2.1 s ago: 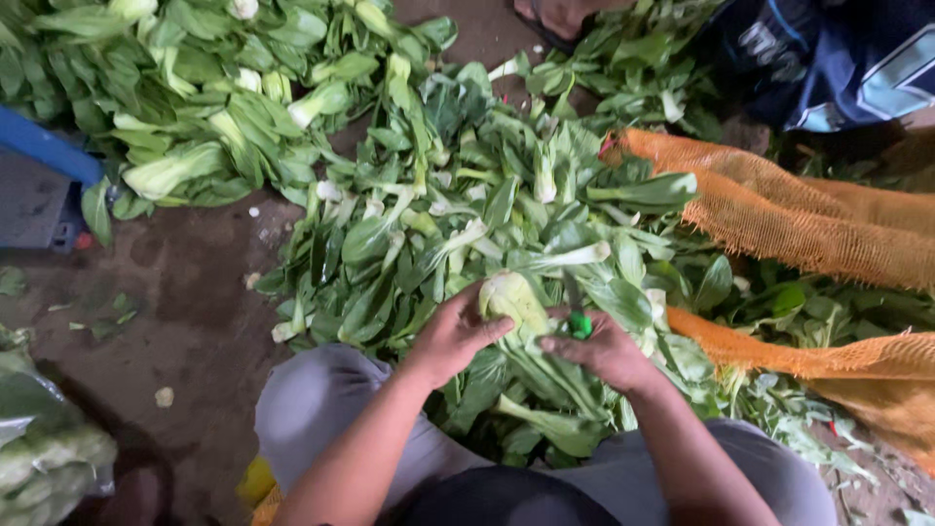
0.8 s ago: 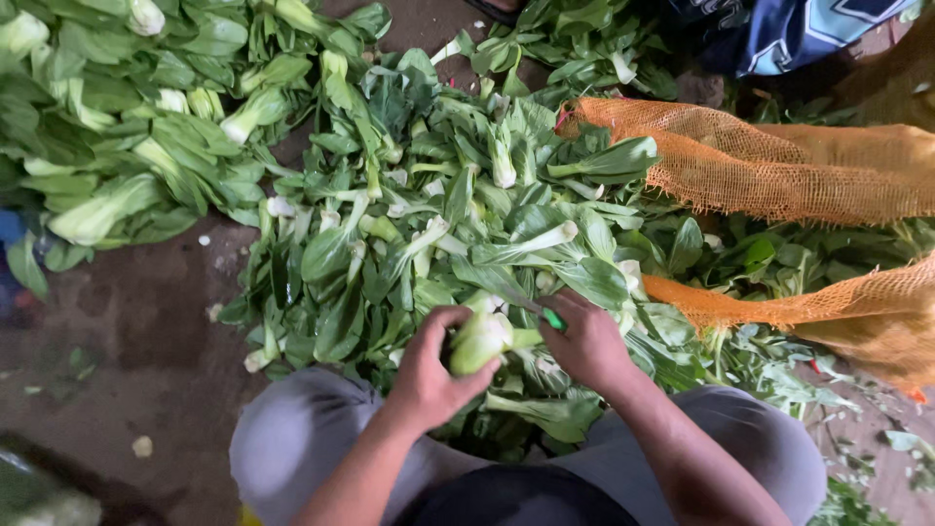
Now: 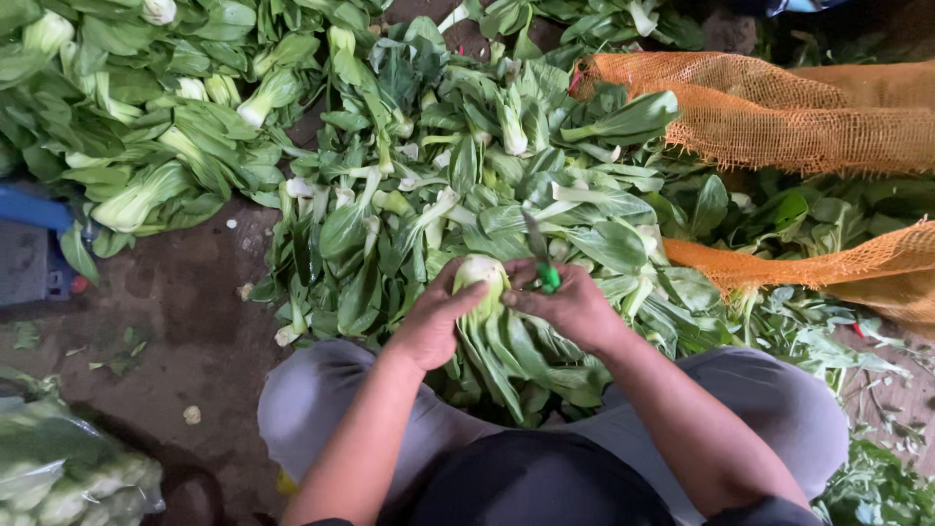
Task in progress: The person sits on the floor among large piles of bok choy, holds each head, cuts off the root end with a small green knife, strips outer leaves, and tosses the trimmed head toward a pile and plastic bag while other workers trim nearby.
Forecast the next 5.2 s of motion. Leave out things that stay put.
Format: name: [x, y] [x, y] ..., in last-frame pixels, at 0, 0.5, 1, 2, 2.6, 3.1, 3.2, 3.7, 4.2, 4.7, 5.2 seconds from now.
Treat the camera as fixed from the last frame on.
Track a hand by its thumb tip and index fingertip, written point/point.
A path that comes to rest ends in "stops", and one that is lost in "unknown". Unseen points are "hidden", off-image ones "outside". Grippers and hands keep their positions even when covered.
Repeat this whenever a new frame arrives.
small green-handled knife: [544, 264] [559, 245] [593, 246] [868, 197] [859, 248] hidden hidden hidden hidden hidden [768, 235]
leafy bok choy head: [494, 314] [537, 277] [537, 305] hidden hidden hidden hidden hidden hidden hidden hidden
bunch of bok choy: hidden hidden hidden hidden hidden hidden hidden [796, 152] [562, 222] [556, 224] [534, 212]
left hand: [477, 285]/[484, 266] [496, 260]/[487, 244] [493, 286]/[512, 284] [435, 219]/[439, 202] [469, 242]/[460, 211] [457, 258]/[447, 229] [461, 255]/[454, 225] [458, 205]/[446, 176] [403, 234]/[387, 207] [474, 224]/[460, 191] [487, 125]/[473, 119]
right hand: [510, 302]/[510, 284] [551, 257]/[559, 236] [575, 260]/[582, 231] [856, 197]/[860, 213] [816, 202]/[844, 181] [794, 188]/[810, 187] [792, 194]/[808, 192] [819, 199]/[859, 181] [632, 196]/[623, 190] [585, 248]/[577, 237] [713, 231]/[739, 210]

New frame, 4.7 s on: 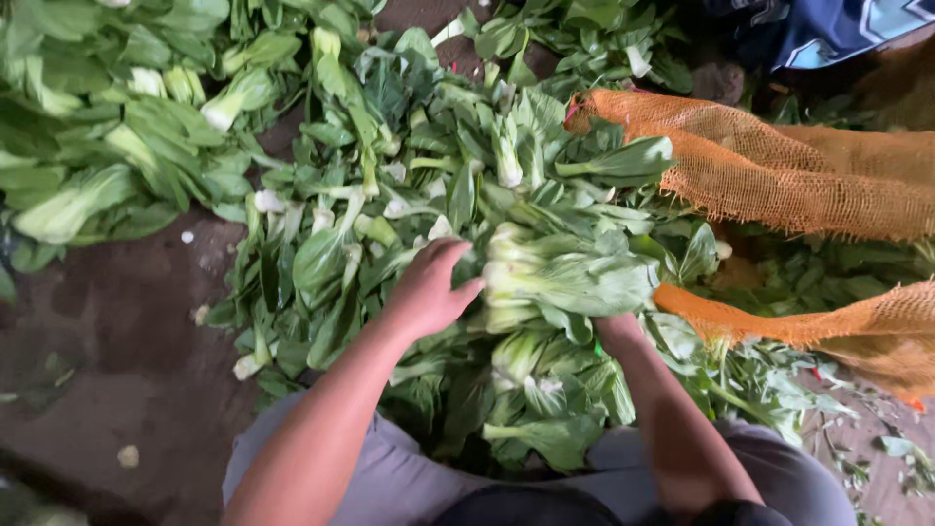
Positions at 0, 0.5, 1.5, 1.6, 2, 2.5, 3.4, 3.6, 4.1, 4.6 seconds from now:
small green-handled knife: hidden [769, 307] [664, 323] [609, 352] [568, 357] [609, 351] [571, 386] [590, 367] [631, 372] hidden
bunch of bok choy: [562, 281] [531, 275] stops
small bok choy head: hidden hidden [491, 275] [487, 303] [472, 320] [538, 377] [560, 376] [551, 386] [522, 367] [311, 238]
left hand: [480, 280]/[466, 242] [484, 158]/[469, 150] [472, 296]/[451, 249] [487, 328]/[473, 286] [481, 329]/[480, 300] [554, 401]/[555, 356] [550, 401]/[551, 362] [553, 404]/[551, 369] [525, 390]/[520, 334] [304, 206]/[279, 173]
right hand: [581, 296]/[572, 282] [716, 297]/[739, 276] [631, 324]/[647, 291] [584, 357]/[596, 313] [541, 389]/[539, 351] [603, 366]/[609, 327] [580, 400]/[578, 354] [588, 387]/[586, 350] [593, 376]/[582, 340] [523, 184]/[519, 168]

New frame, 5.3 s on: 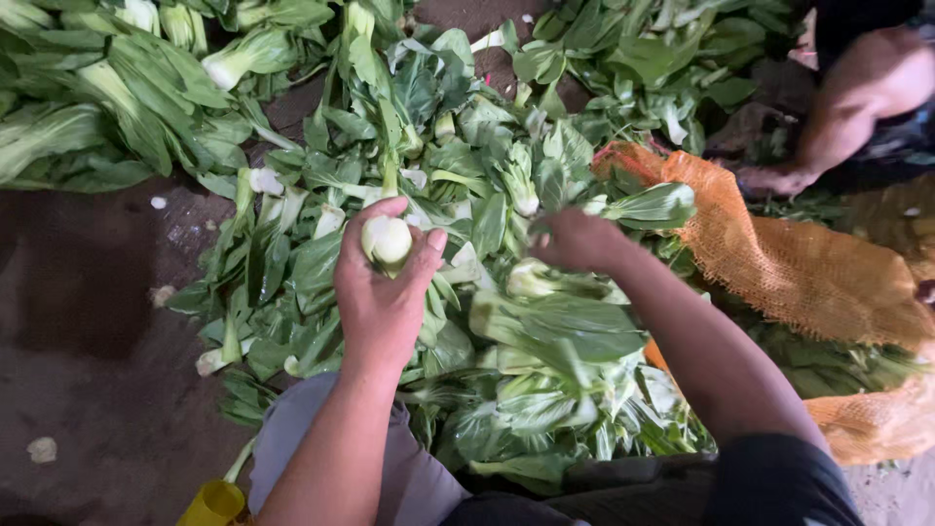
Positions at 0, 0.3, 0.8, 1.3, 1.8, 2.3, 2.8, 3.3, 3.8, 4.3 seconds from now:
small green-handled knife: hidden hidden hidden [619, 321] [640, 450] [591, 454] [599, 456] [641, 463] [688, 416] [574, 441]
small bok choy head: [386, 241] [418, 273] [403, 293] [456, 299] [539, 398] [542, 454] [550, 485] [540, 452] [493, 411] [508, 436]
plump bok choy head: hidden hidden hidden [548, 308] [591, 383] [599, 436] [603, 462] [585, 436] [545, 407] [560, 434]
left hand: [437, 241]/[406, 208] [465, 275]/[431, 240] [455, 291]/[412, 256] [495, 320]/[477, 299] [584, 431]/[575, 353] [578, 486]/[584, 400] [581, 501]/[589, 424] [575, 467]/[575, 401] [538, 461]/[540, 374] [544, 490]/[548, 405]
right hand: [529, 250]/[537, 231] [543, 294]/[543, 252] [545, 303]/[569, 248] [585, 353]/[597, 306] [610, 444]/[628, 405] [609, 475]/[616, 425] [605, 474]/[610, 430] [605, 451]/[615, 407] [659, 430]/[681, 388] [596, 453]/[591, 411]

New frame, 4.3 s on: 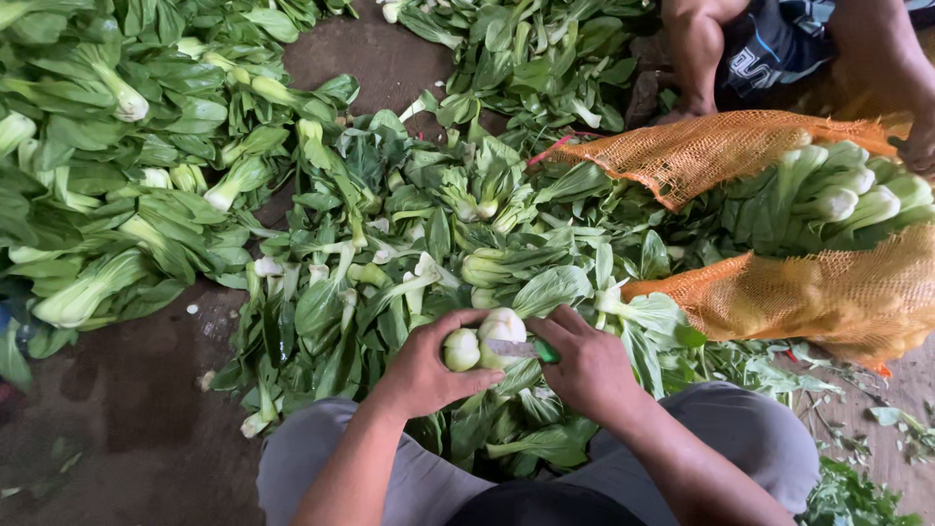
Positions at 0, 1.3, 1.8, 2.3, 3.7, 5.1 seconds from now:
small green-handled knife: [529, 349] hidden [574, 307] hidden [515, 369] [594, 337]
small bok choy head: [462, 349] [142, 69] hidden hidden hidden hidden
plump bok choy head: [503, 336] outside hidden hidden hidden hidden
large bok choy head: hidden hidden hidden [502, 326] [489, 351] [359, 326]
left hand: [500, 380]/[490, 320] outside/[26, 41] [417, 350]/[428, 344] [159, 99]/[118, 48] [499, 372]/[471, 324] [362, 311]/[331, 287]

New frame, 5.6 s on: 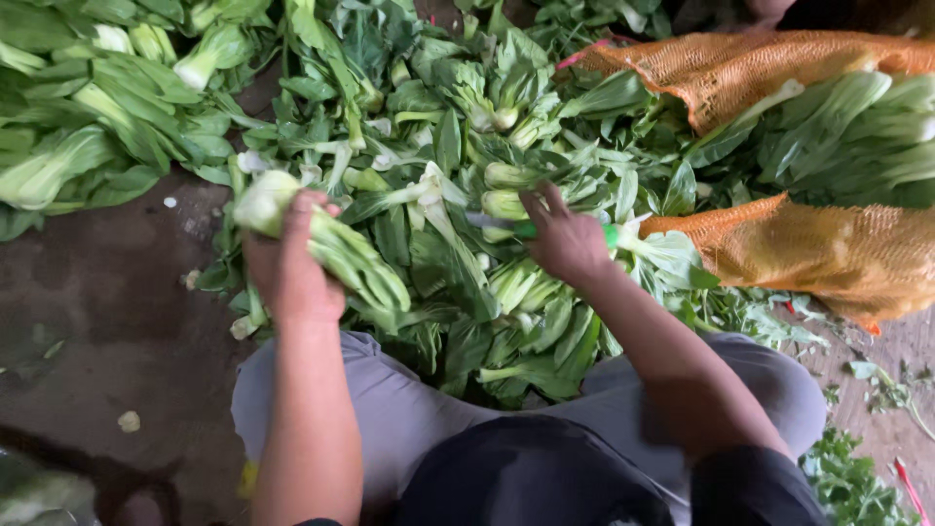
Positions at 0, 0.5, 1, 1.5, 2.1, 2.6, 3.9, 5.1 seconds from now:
small green-handled knife: [519, 228] [587, 180] [564, 269] [571, 267] [578, 265] [554, 279] [596, 234] hidden
large bok choy head: [310, 237] [485, 259] [491, 319] [495, 344] [492, 314] [507, 326] [459, 305] [426, 261]
slim bok choy head: [511, 205] [525, 182] [507, 256] [516, 285] [493, 255] [519, 269] [486, 279] [458, 244]
left hand: [305, 196]/[282, 183] [506, 291]/[500, 229] [501, 347]/[506, 295] [500, 369]/[515, 317] [499, 338]/[499, 292] [504, 345]/[498, 309] [436, 282]/[455, 271] [400, 221]/[421, 209]
right hand: [535, 248]/[531, 203] [546, 202]/[541, 181] [580, 279]/[554, 239] [581, 270]/[569, 239] [543, 280]/[544, 243] [544, 296]/[539, 246] [570, 243]/[570, 220] [530, 200]/[537, 177]

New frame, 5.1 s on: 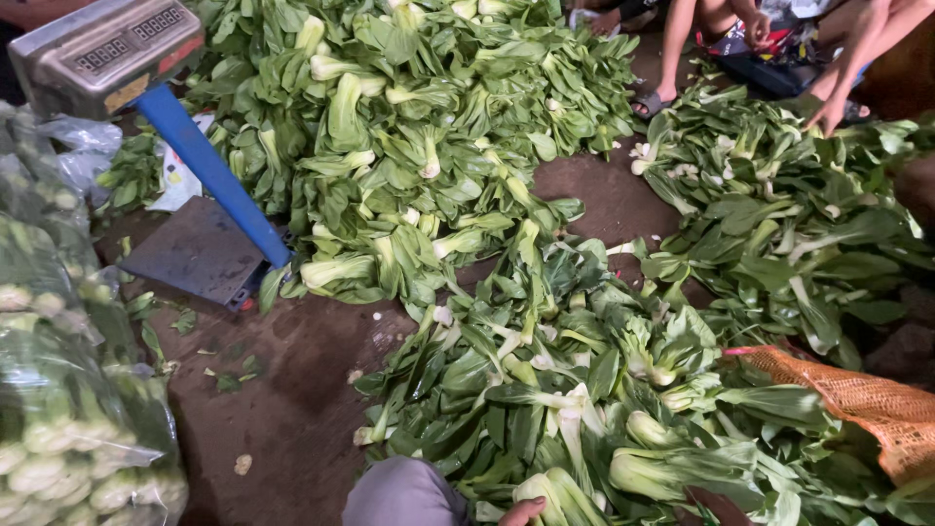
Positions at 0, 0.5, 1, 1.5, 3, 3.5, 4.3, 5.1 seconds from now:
small green-handled knife: hidden [701, 525] hidden hidden outside outside outside outside
large bok choy head: [538, 500] [546, 516] [548, 519] [544, 145] hidden hidden hidden hidden
slim bok choy head: [573, 497] [580, 512] [582, 518] hidden hidden hidden hidden hidden
thick bok choy head: [672, 473] [672, 473] [672, 473] hidden outside outside outside outside
left hand: [532, 449]/[553, 446] [527, 453]/[551, 452] [522, 436]/[550, 435] [481, 134]/[532, 119] outside/[636, 517] outside outside outside/[576, 505]
right hand: [665, 493]/[680, 472] [675, 520]/[688, 489] [673, 521]/[686, 491] [680, 455]/[695, 440] outside/[668, 512] outside outside outside/[659, 524]

